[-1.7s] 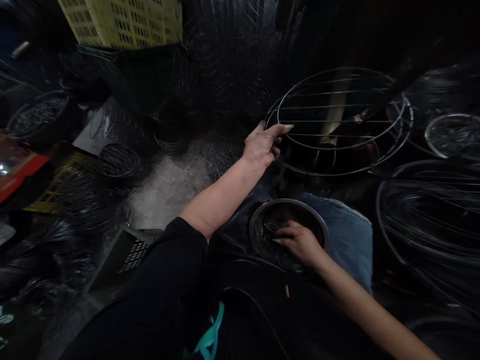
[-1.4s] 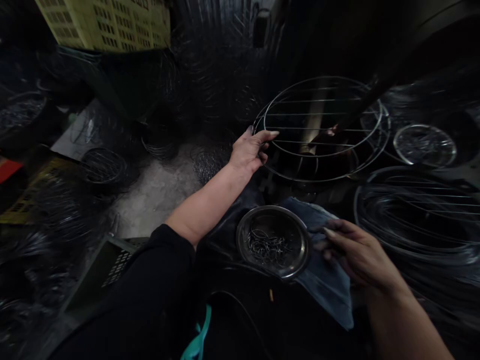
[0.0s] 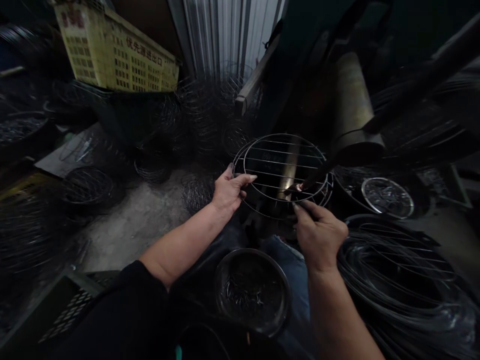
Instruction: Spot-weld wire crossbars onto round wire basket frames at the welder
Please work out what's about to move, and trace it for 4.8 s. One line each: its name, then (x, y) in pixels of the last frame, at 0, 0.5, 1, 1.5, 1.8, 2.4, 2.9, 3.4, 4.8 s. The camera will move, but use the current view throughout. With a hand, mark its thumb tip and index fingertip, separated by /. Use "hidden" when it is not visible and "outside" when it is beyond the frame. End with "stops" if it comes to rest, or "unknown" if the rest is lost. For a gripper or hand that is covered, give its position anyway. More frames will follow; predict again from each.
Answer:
round wire basket frame: (283, 176) (285, 173) (284, 173) (284, 174) (284, 175) (288, 174) (271, 186) (276, 189) (288, 172)
short metal wire piece: hidden hidden hidden hidden hidden hidden hidden (285, 231) (296, 195)
left hand: (259, 177)/(244, 168) (259, 173)/(246, 164) (259, 169)/(246, 162) (258, 168)/(246, 161) (259, 168)/(248, 159) (260, 147)/(252, 147) (240, 175)/(230, 177) (249, 183)/(235, 182) (261, 164)/(250, 163)
right hand: (298, 206)/(295, 203) (299, 203)/(300, 205) (297, 196)/(301, 197) (294, 202)/(298, 201) (293, 203)/(298, 204) (285, 249)/(288, 243) (240, 288)/(235, 287) (281, 238)/(281, 233) (296, 198)/(300, 199)

